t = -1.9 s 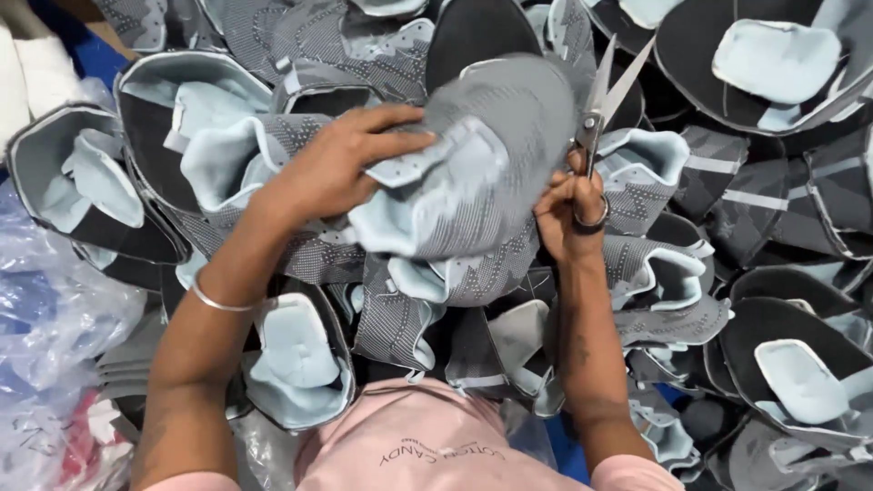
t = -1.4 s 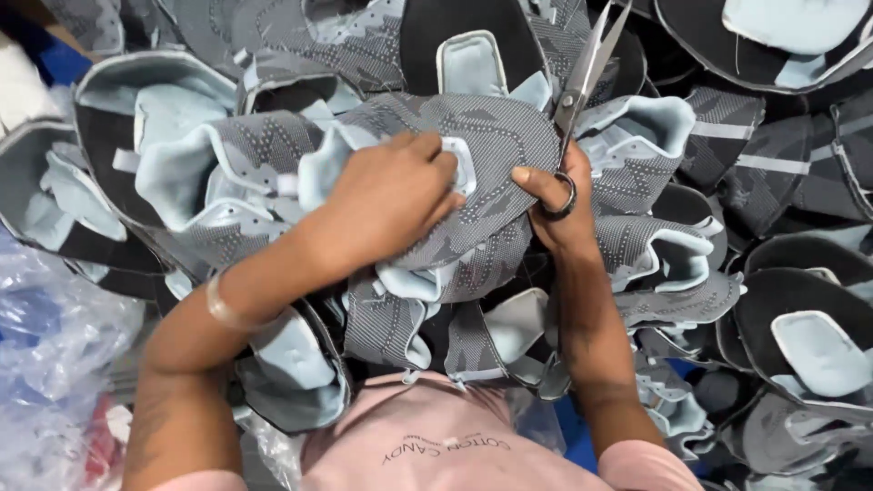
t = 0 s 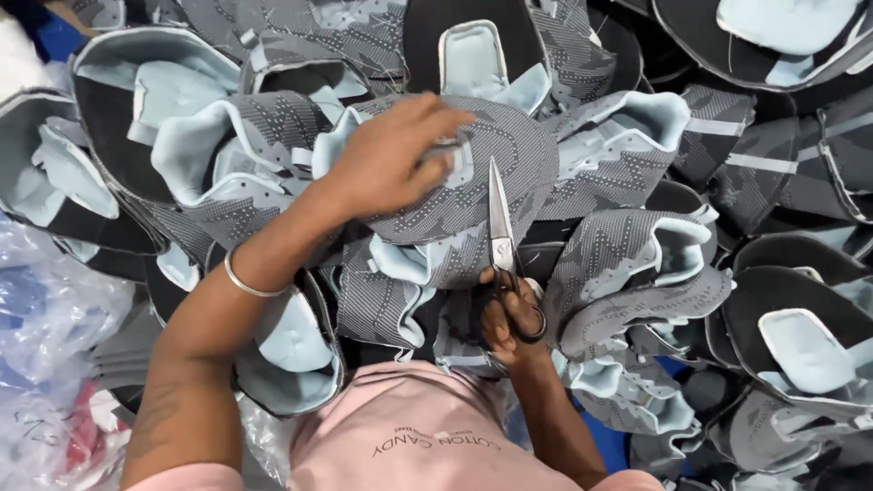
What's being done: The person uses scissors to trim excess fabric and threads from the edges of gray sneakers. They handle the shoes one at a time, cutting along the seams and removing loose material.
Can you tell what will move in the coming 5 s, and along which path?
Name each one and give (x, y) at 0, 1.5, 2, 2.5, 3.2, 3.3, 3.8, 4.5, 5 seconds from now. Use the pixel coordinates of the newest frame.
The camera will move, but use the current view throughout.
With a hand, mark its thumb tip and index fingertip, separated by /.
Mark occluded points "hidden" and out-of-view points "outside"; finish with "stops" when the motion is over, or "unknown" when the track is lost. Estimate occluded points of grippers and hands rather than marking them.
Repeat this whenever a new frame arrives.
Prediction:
metal scissors with black handles: (502, 254) (492, 247) (489, 223) (489, 230) (492, 223) (494, 232) (467, 215) (499, 226) (580, 190)
gray knit sneaker upper with light blue lining: (457, 170) (458, 171) (450, 173) (448, 168) (438, 161) (433, 163) (418, 179) (419, 159) (441, 239)
left hand: (442, 146)/(464, 109) (454, 138)/(470, 115) (451, 152)/(456, 140) (434, 162)/(414, 156) (406, 200)/(367, 129) (394, 214)/(371, 166) (335, 181)/(340, 164) (391, 189)/(388, 124) (451, 207)/(474, 177)
right hand: (513, 294)/(485, 277) (522, 275)/(475, 272) (525, 247)/(474, 248) (503, 259)/(470, 250) (498, 259)/(471, 248) (500, 267)/(475, 253) (458, 242)/(448, 240) (465, 281)/(466, 261) (519, 235)/(543, 208)

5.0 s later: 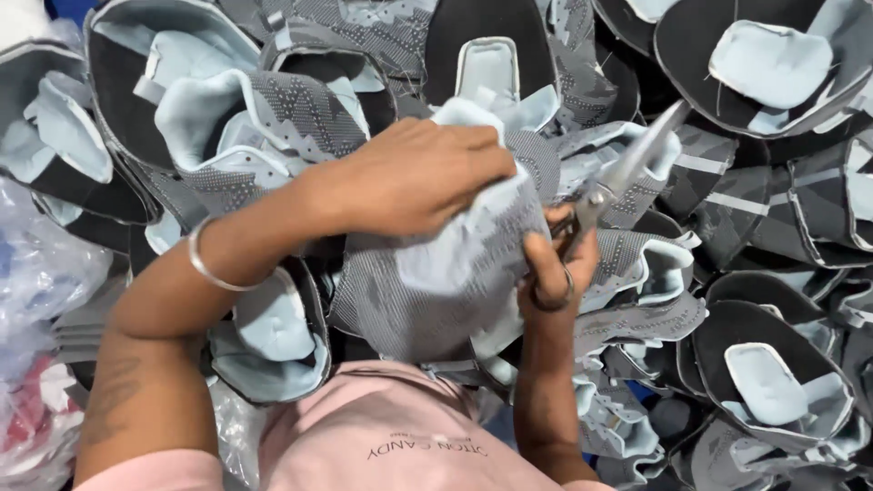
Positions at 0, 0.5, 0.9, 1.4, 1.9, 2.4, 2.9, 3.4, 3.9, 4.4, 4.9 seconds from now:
metal scissors with black handles: (592, 202) (602, 203) (575, 188) (633, 189) (555, 245) (559, 233) (576, 206) (570, 213) (551, 205) (554, 225) (543, 215)
gray knit sneaker upper with light blue lining: (457, 232) (494, 163) (480, 224) (467, 195) (473, 203) (472, 198) stops
left hand: (480, 199)/(505, 173) (473, 141)/(487, 111) (478, 195)/(507, 156) (448, 111)/(436, 74) (477, 154)/(475, 130) (452, 123)/(477, 129) (456, 129)/(479, 142) (452, 128)/(476, 127) (449, 129)/(478, 134) (446, 121)/(475, 126) (446, 124)/(471, 138)
right hand: (532, 237)/(553, 215) (588, 224)/(557, 204) (552, 217)/(546, 191) (566, 195)/(602, 179) (553, 268)/(579, 233) (563, 258)/(574, 217) (603, 225)/(594, 188) (595, 221)/(592, 191) (578, 226)/(571, 186) (573, 245)/(578, 212) (564, 227)/(564, 194)

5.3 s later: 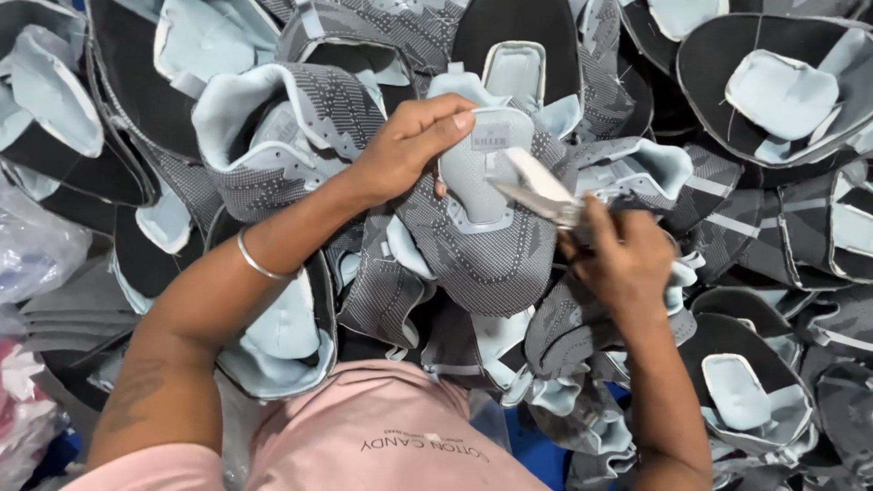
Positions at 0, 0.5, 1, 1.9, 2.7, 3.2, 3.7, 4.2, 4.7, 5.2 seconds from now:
metal scissors with black handles: (566, 211) (598, 199) (599, 173) (576, 157) (642, 149) (604, 186) (594, 203) (583, 196) (584, 203) (577, 208)
gray knit sneaker upper with light blue lining: (482, 194) (486, 189) (501, 182) (478, 207) (468, 180) (490, 186) (485, 183) (473, 183) (504, 148) (481, 221)
left hand: (465, 119)/(492, 129) (460, 115)/(486, 123) (489, 186)/(501, 122) (466, 282)/(470, 251) (412, 206)/(415, 177) (455, 222)/(464, 202) (486, 236)/(478, 207) (474, 234)/(462, 161) (398, 67)/(422, 127) (492, 194)/(497, 166)
right hand: (580, 228)/(592, 199) (572, 213)/(607, 199) (543, 218)/(559, 191) (535, 213)/(540, 173) (578, 169)/(601, 156) (607, 245)/(558, 183) (540, 243)/(533, 189) (522, 237)/(543, 202) (583, 234)/(550, 211) (524, 240)/(533, 213)

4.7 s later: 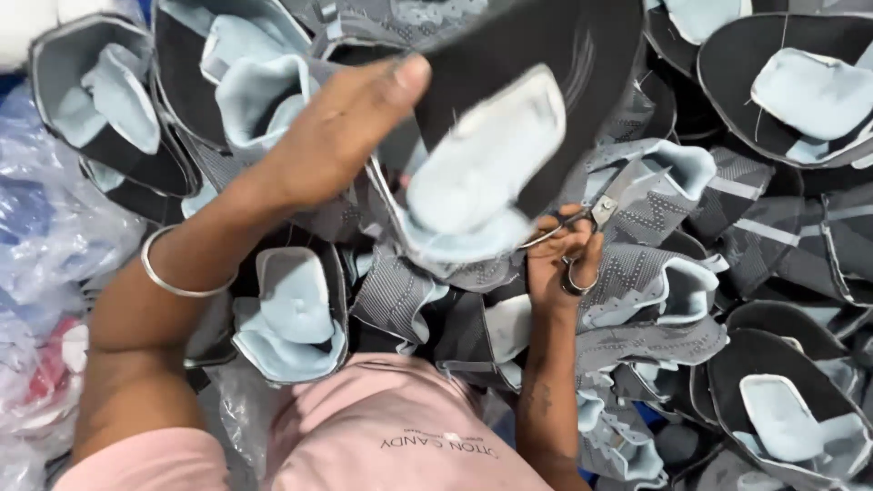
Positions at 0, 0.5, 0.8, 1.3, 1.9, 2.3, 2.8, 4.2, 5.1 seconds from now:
metal scissors with black handles: (600, 211) (590, 213) (587, 222) (525, 316) (503, 302) (503, 277) (501, 278) (503, 272) (500, 269)
gray knit sneaker upper with light blue lining: (498, 136) (489, 219) (473, 218) (469, 217) (465, 212) (470, 212) stops
left hand: (401, 64)/(428, 124) (497, 190)/(501, 162) (482, 224)/(493, 216) (487, 219)/(483, 211) (476, 211)/(487, 207) (494, 182)/(481, 178) (476, 161)/(460, 144) (433, 250)/(439, 145) (471, 189)/(477, 176)
right hand: (600, 242)/(566, 219) (537, 245)/(545, 217) (539, 248)/(536, 235) (563, 363)/(507, 334) (544, 334)/(485, 332) (547, 309)/(483, 309) (525, 317)/(482, 310) (488, 310)/(476, 297) (504, 305)/(474, 302)

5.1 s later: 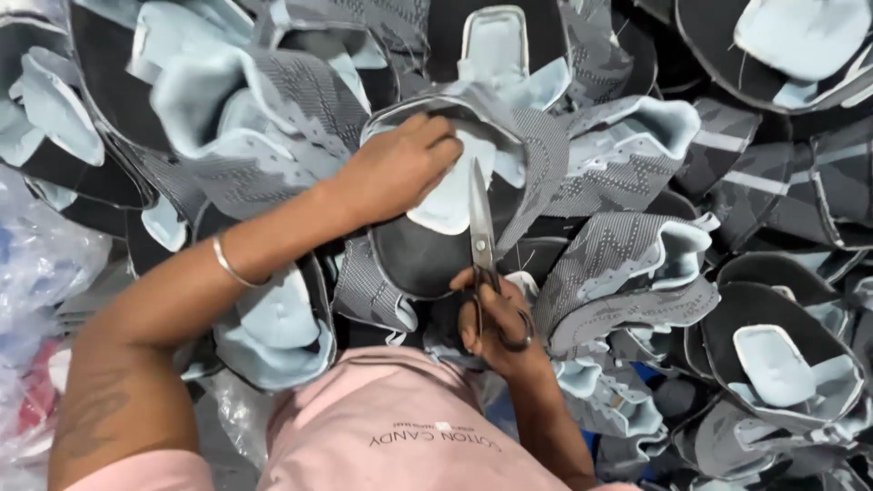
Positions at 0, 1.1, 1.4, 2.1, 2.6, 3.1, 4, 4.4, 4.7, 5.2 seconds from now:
metal scissors with black handles: (482, 251) (474, 244) (477, 253) (517, 257) (513, 248) (524, 249) (521, 269) (505, 262) (498, 249) (490, 263)
gray knit sneaker upper with light blue lining: (447, 188) (451, 186) (459, 188) (460, 198) (457, 198) (458, 203) (447, 191) (457, 195) (453, 194) (450, 196)
left hand: (443, 171)/(449, 156) (433, 173)/(443, 167) (447, 158)/(442, 135) (436, 163)/(465, 120) (438, 165)/(469, 119) (451, 157)/(472, 158) (433, 174)/(448, 148) (439, 178)/(451, 162) (446, 183)/(446, 171) (458, 147)/(470, 130)
right hand: (488, 289)/(457, 287) (494, 280)/(455, 279) (500, 285)/(455, 284) (539, 290)/(500, 288) (504, 304)/(500, 272) (570, 289)/(506, 280) (546, 321)/(496, 298) (554, 281)/(488, 298) (541, 271)/(489, 286) (516, 297)/(479, 304)

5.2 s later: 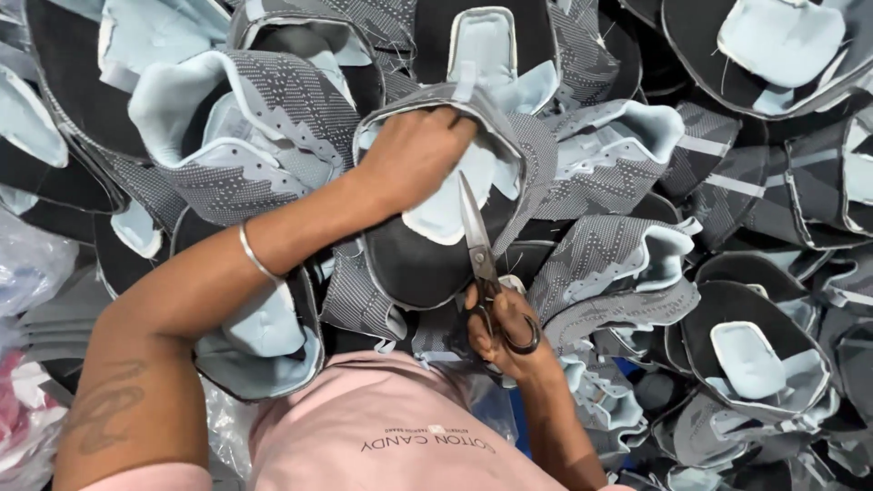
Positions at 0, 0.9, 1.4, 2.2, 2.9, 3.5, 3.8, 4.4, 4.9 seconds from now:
metal scissors with black handles: (482, 262) (476, 226) (528, 248) (587, 56) (572, 68) (562, 63) (585, 70) (542, 63) (597, 15)
gray knit sneaker upper with light blue lining: (439, 194) (428, 186) (434, 174) (427, 46) (442, 63) (453, 51) (473, 34) outside hidden
left hand: (447, 144)/(460, 127) (425, 158)/(423, 148) (411, 235)/(387, 114) outside (367, 18)/outside outside/(412, 13) (366, 43)/(420, 21) outside (609, 147)/(709, 141)
right hand: (508, 295)/(470, 303) (513, 245)/(469, 269) (504, 293)/(495, 280) (515, 99)/(521, 66) (541, 131)/(510, 68) (535, 107)/(526, 82) (560, 103)/(540, 71) (492, 93)/(490, 64) (502, 69)/(496, 46)

